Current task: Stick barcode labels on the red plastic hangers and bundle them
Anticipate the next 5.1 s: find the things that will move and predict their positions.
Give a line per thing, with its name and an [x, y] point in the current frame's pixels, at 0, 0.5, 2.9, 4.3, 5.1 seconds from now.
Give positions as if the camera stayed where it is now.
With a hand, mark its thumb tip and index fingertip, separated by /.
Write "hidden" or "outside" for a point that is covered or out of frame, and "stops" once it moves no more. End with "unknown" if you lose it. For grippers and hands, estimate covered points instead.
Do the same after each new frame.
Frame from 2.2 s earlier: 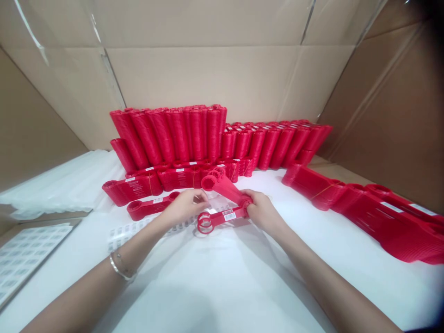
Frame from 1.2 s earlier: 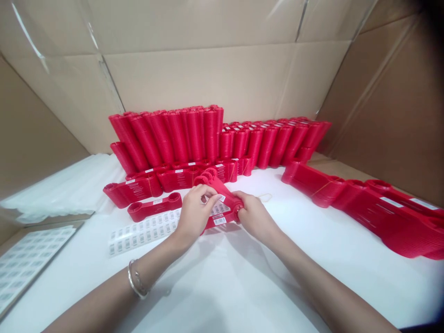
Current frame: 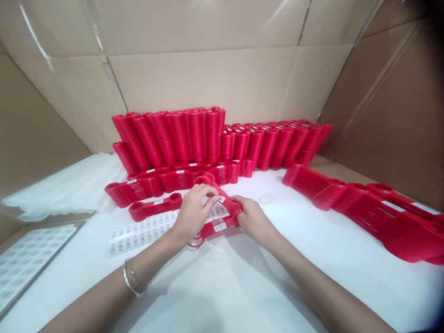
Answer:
bunch of red plastic hangers: [223, 209] [222, 211] [217, 207] [209, 245] [219, 210]
left hand: [221, 196]/[219, 200] [218, 197]/[216, 201] [218, 239]/[208, 238] [193, 204]/[191, 195] [198, 203]/[201, 200]

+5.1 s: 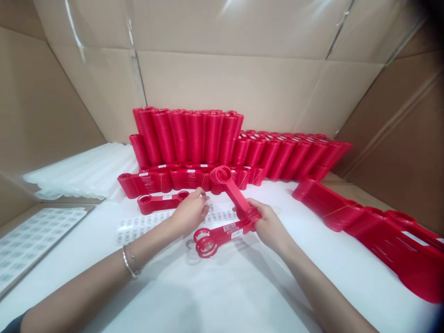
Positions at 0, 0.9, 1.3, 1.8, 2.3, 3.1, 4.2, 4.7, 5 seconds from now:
bunch of red plastic hangers: [229, 215] [229, 220] [230, 224] [229, 226] [228, 224] [236, 203] [230, 215] [233, 212] [236, 205]
small white barcode label: hidden [231, 206] [233, 206] [231, 206] [228, 205] [239, 201] hidden hidden hidden
left hand: [206, 204]/[209, 201] [229, 204]/[224, 206] [231, 203]/[229, 205] [229, 202]/[226, 206] [213, 183]/[215, 178] [214, 188]/[208, 187] [233, 268]/[228, 263] [251, 255]/[241, 260] [222, 204]/[223, 207]
right hand: [251, 218]/[236, 208] [252, 225]/[235, 211] [251, 228]/[233, 213] [249, 231]/[231, 216] [249, 230]/[228, 211] [263, 217]/[246, 196] [251, 216]/[239, 199] [254, 213]/[240, 196] [256, 209]/[243, 191]

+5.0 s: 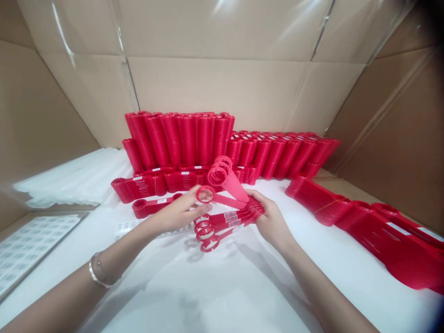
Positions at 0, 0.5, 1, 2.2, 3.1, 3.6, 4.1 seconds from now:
bunch of red plastic hangers: [228, 205] [217, 245] [214, 253] [222, 229] [223, 229] [221, 234] [216, 243]
strip of barcode label sheet: [175, 227] [175, 227] [175, 227] [170, 221] [184, 226] stops
left hand: [213, 205]/[215, 207] [202, 196]/[203, 176] [200, 202]/[197, 197] [200, 213]/[203, 205] [221, 208]/[219, 211] [220, 209]/[218, 213] [222, 208]/[215, 210]
right hand: [247, 208]/[235, 191] [225, 230]/[216, 231] [222, 237]/[216, 238] [245, 224]/[224, 207] [247, 229]/[227, 216] [245, 233]/[226, 224] [243, 236]/[220, 224]

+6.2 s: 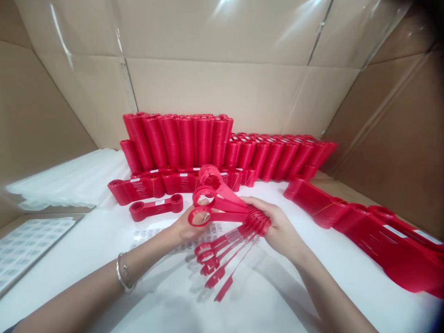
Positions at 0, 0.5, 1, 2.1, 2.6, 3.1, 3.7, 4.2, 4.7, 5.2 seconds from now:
bunch of red plastic hangers: [225, 224] [225, 227] [220, 228] [224, 218] [223, 219] [219, 222] [225, 211] [226, 213] [219, 224] [222, 220]
strip of barcode label sheet: [183, 234] [178, 232] [176, 230] [184, 231] [184, 231] [184, 231] [184, 231] [184, 231] [181, 227] [179, 224]
left hand: [221, 222]/[218, 222] [216, 226]/[214, 230] [207, 222]/[211, 224] [222, 208]/[220, 211] [221, 208]/[219, 210] [215, 207]/[207, 207] [201, 201]/[201, 203] [203, 221]/[199, 223] unknown
right hand: [246, 215]/[232, 200] [249, 221]/[228, 205] [242, 227]/[224, 215] [247, 226]/[228, 202] [246, 226]/[228, 203] [241, 233]/[221, 204] [249, 219]/[234, 198] [244, 214]/[230, 198] [240, 220]/[224, 203] [245, 221]/[228, 205]

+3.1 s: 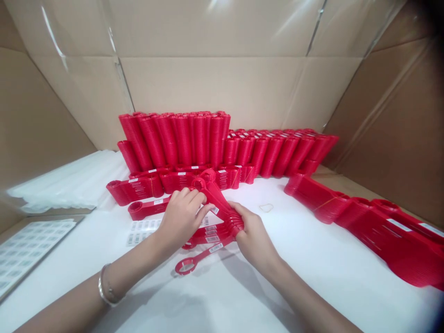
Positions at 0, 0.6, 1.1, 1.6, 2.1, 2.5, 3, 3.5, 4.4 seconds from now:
bunch of red plastic hangers: [215, 220] [221, 208] [222, 211] [216, 222] [219, 218] [225, 203] [220, 213] [220, 214] [213, 225]
small white barcode label: [214, 210] [223, 206] hidden hidden hidden hidden hidden hidden hidden
small white barcode label: hidden hidden hidden hidden hidden [212, 196] [221, 205] [220, 205] [213, 210]
left hand: [211, 205]/[203, 205] [196, 200]/[197, 201] [199, 219]/[196, 221] unknown
right hand: [237, 230]/[217, 202] [246, 216]/[230, 195] [240, 211]/[227, 195] [236, 217]/[220, 201] [242, 218]/[225, 202] [249, 216]/[234, 200] [246, 222]/[227, 202] [246, 224]/[226, 202] [236, 226]/[218, 203]

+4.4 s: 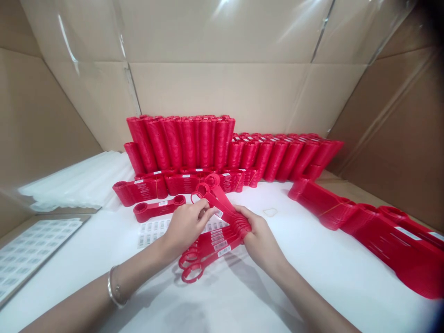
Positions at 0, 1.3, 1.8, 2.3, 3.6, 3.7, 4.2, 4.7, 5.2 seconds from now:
bunch of red plastic hangers: [219, 228] [217, 231] [218, 228] [223, 217] [222, 223] stops
right hand: [241, 230]/[223, 206] [238, 222]/[224, 206] [238, 223]/[224, 207] [249, 223]/[231, 206] [246, 230]/[226, 205] stops

